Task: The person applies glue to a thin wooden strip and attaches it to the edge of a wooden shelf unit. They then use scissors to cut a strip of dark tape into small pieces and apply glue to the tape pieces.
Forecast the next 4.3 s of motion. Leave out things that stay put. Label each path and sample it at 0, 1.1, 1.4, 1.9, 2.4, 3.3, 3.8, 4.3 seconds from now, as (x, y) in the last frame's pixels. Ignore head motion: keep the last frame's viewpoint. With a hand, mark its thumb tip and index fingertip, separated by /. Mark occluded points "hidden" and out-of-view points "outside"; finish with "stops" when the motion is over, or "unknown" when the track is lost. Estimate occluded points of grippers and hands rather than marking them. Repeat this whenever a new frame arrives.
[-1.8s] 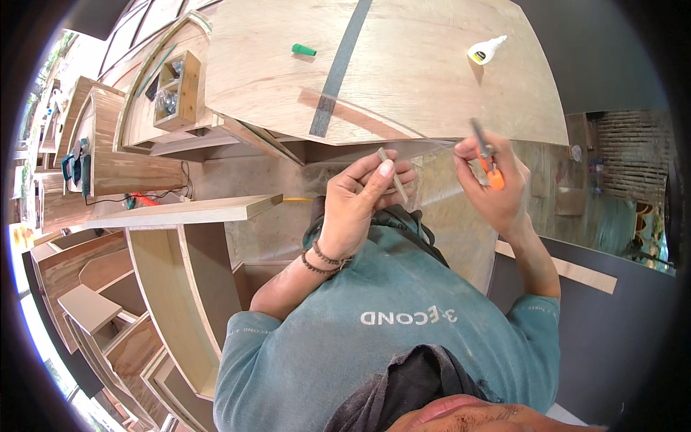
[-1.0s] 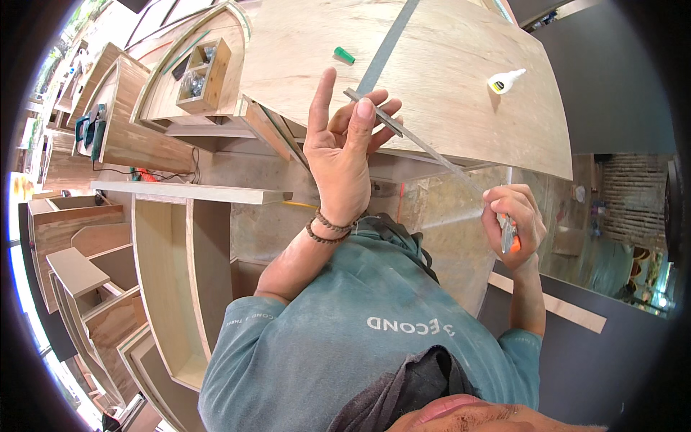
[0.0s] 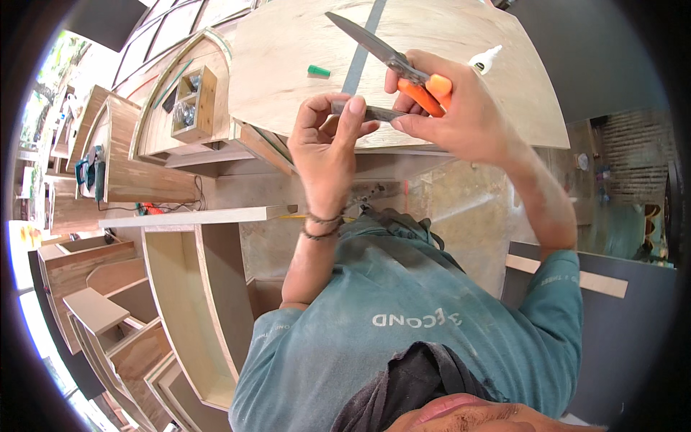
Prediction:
orange-handled scissors: (408, 71) (449, 83) (442, 67) (430, 65) (441, 69) (473, 109) (451, 170) (427, 174)
small stack of short dark strips: (365, 111) (344, 125) (374, 139) (400, 151) (392, 145) (361, 108) (372, 166) (371, 160)
dark strip with pale backing: (393, 116) (421, 33) (432, 31) (414, 43) (422, 51) (407, 50) (400, 109) (400, 104)
left hand: (355, 103)/(348, 95) (312, 134)/(327, 127) (350, 138)/(372, 139) (363, 152)/(425, 150) (384, 148)/(408, 151) (360, 130)/(350, 101) (373, 183)/(364, 162) (371, 178)/(362, 153)
right hand: (399, 121)/(393, 91) (397, 123)/(403, 82) (385, 116)/(380, 84) (411, 110)/(388, 95) (404, 124)/(394, 87) (455, 118)/(450, 115) (443, 183)/(445, 180) (423, 185)/(442, 189)

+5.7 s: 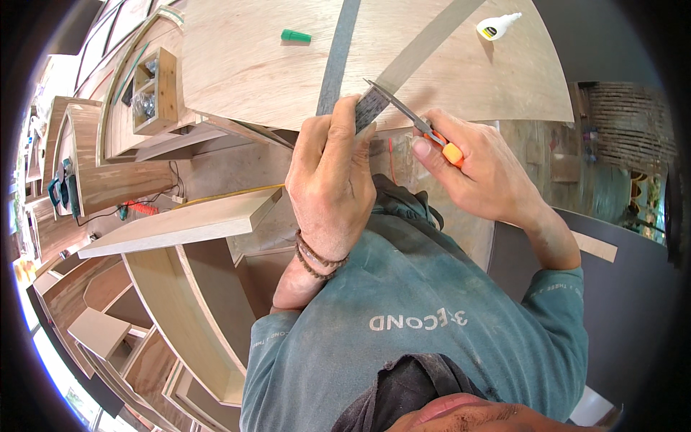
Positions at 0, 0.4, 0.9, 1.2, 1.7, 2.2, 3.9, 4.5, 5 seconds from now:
orange-handled scissors: (426, 130) (425, 133) (457, 103) (415, 90) (406, 149) (443, 236) (488, 119) (458, 120) (450, 127)
small stack of short dark strips: (368, 110) (370, 111) (361, 141) (357, 164) (380, 174) (402, 151) (411, 98) (411, 101) (406, 110)
dark strip with pale backing: (421, 46) (413, 56) (431, 40) (431, 40) (435, 105) (429, 140) (448, 49) (443, 55) (415, 27)
left hand: (361, 136)/(354, 94) (365, 134)/(356, 99) (368, 153)/(353, 125) (354, 175)/(368, 156) (362, 160)/(388, 148) (389, 153)/(420, 151) (402, 125)/(394, 89) (401, 133)/(393, 93) (406, 130)/(395, 99)
right hand: (417, 145)/(433, 143) (413, 141)/(440, 150) (432, 123)/(443, 105) (410, 113)/(421, 87) (418, 140)/(419, 131) (426, 197)/(418, 196) (488, 137)/(481, 108) (453, 135)/(471, 139) (446, 136)/(465, 137)

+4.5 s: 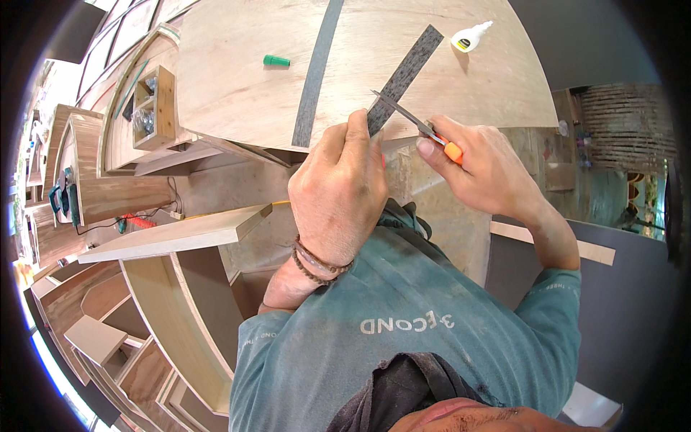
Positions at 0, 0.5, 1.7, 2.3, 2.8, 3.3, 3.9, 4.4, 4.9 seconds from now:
orange-handled scissors: (428, 131) (421, 139) (428, 132) (438, 177) (445, 145) (452, 133) (427, 121) (423, 117) outside
small stack of short dark strips: (378, 116) (375, 124) (378, 161) (375, 157) (360, 135) (360, 104) (369, 101) (367, 99) (372, 170)
dark strip with pale backing: (408, 70) (380, 46) (366, 146) (360, 136) (368, 119) (373, 85) (382, 82) hidden hidden
left hand: (371, 146)/(361, 110) (376, 144)/(364, 115) (365, 166)/(381, 141) (359, 155)/(382, 136) (367, 151)/(352, 127) (357, 126)/(343, 99) (364, 126)/(353, 99) (366, 123)/(355, 100) (374, 191)/(366, 157)
right hand: (421, 146)/(443, 149) (417, 147)/(438, 147) (398, 169)/(399, 168) (399, 186)/(404, 170) (434, 165)/(435, 147) (450, 144)/(444, 117) (420, 134)/(435, 134) (416, 123)/(439, 129) outside

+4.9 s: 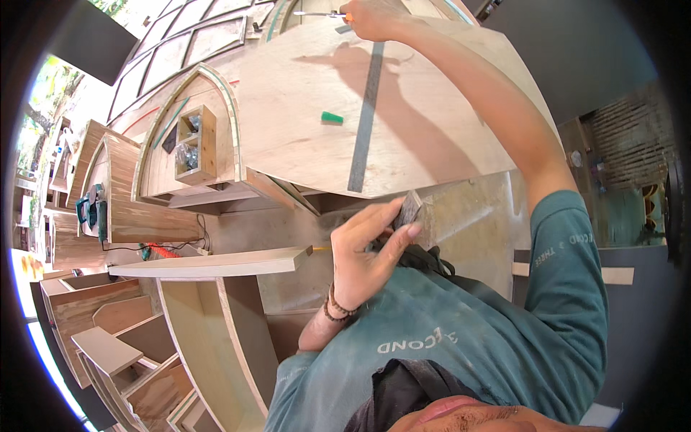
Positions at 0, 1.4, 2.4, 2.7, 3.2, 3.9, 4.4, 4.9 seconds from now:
orange-handled scissors: (337, 15) (443, 116) (437, 207) (440, 207) (428, 195) (422, 192) (471, 149) (502, 108)
small stack of short dark strips: (408, 211) (406, 172) (362, 175) (374, 177) (373, 186) (370, 178) (387, 150) (410, 145)
medium dark grey strip: (347, 28) (420, 204) (382, 159) (394, 156) (391, 162) (392, 157) (404, 151) (414, 147)
left hand: (410, 228)/(403, 200) (398, 180)/(423, 168) (381, 178)/(353, 145) (393, 178)/(367, 143) (394, 181)/(371, 158) (384, 182)/(359, 152) (403, 157)/(388, 139) (422, 152)/(414, 135)
right hand: (353, 23)/(354, 21) (412, 165)/(413, 140) (429, 222)/(420, 221) (435, 215)/(417, 208) (426, 208)/(421, 212) (414, 198)/(419, 220) (463, 160)/(472, 159) (497, 121)/(511, 113)

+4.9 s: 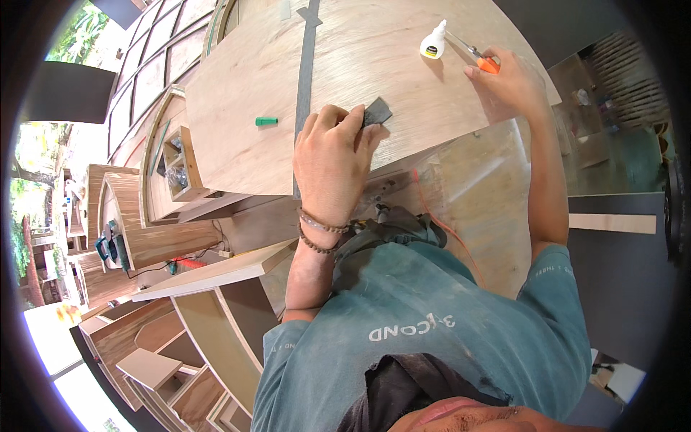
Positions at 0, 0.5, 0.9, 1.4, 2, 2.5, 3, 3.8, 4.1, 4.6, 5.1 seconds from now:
small stack of short dark strips: (360, 124) (345, 104) (353, 106) (354, 97) (337, 103) (327, 107) (309, 109) (335, 109) (356, 120) (375, 146) (383, 159)
short dark grey strip: hidden hidden hidden hidden (362, 89) (359, 103) stops
left hand: (374, 130)/(362, 112) (355, 108)/(347, 99) (351, 109)/(351, 95) (355, 106)/(349, 96) (339, 107)/(335, 95) (341, 117)/(324, 95) (318, 116)/(313, 100) (341, 116)/(335, 96) (351, 121)/(367, 109) (372, 145)/(386, 128) (380, 155)/(392, 138)
right hand: (472, 71)/(489, 59) (472, 68)/(490, 49) (385, 132)/(379, 102) (375, 119)/(366, 110) (381, 104)/(383, 90) (371, 103)/(369, 83) (379, 94)/(385, 89) (350, 113)/(351, 105) (368, 175)/(338, 90) (387, 202)/(350, 109) (393, 207)/(359, 125)

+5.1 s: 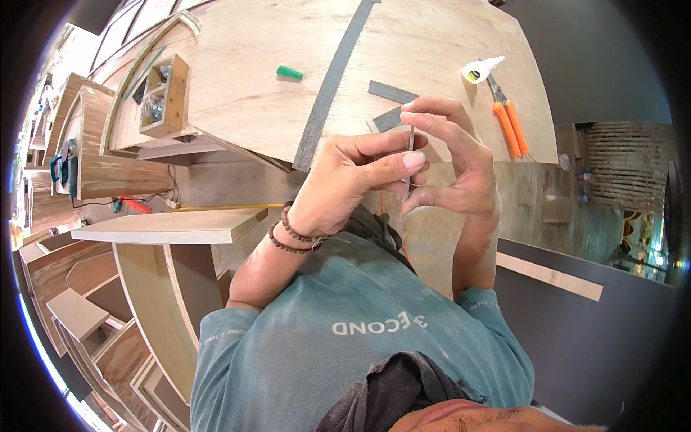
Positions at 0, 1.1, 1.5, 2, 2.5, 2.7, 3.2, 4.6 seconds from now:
small stack of short dark strips: (409, 160) (413, 171) (407, 163) (408, 153) (411, 143) (412, 144) (420, 148) (422, 161)
left hand: (410, 154)/(418, 142) (412, 198)/(414, 162) (392, 176)/(406, 144) (384, 158)/(406, 133) (369, 140)/(386, 114) (365, 139)/(381, 115) (392, 149)/(417, 129) (411, 169)/(421, 152)
right hand: (402, 210)/(405, 117) (425, 179)/(427, 154) (425, 175)/(431, 155) (420, 162)/(430, 154) (434, 158)/(445, 152) (437, 159)/(449, 154) (422, 154)/(434, 148) (430, 167)/(439, 157)

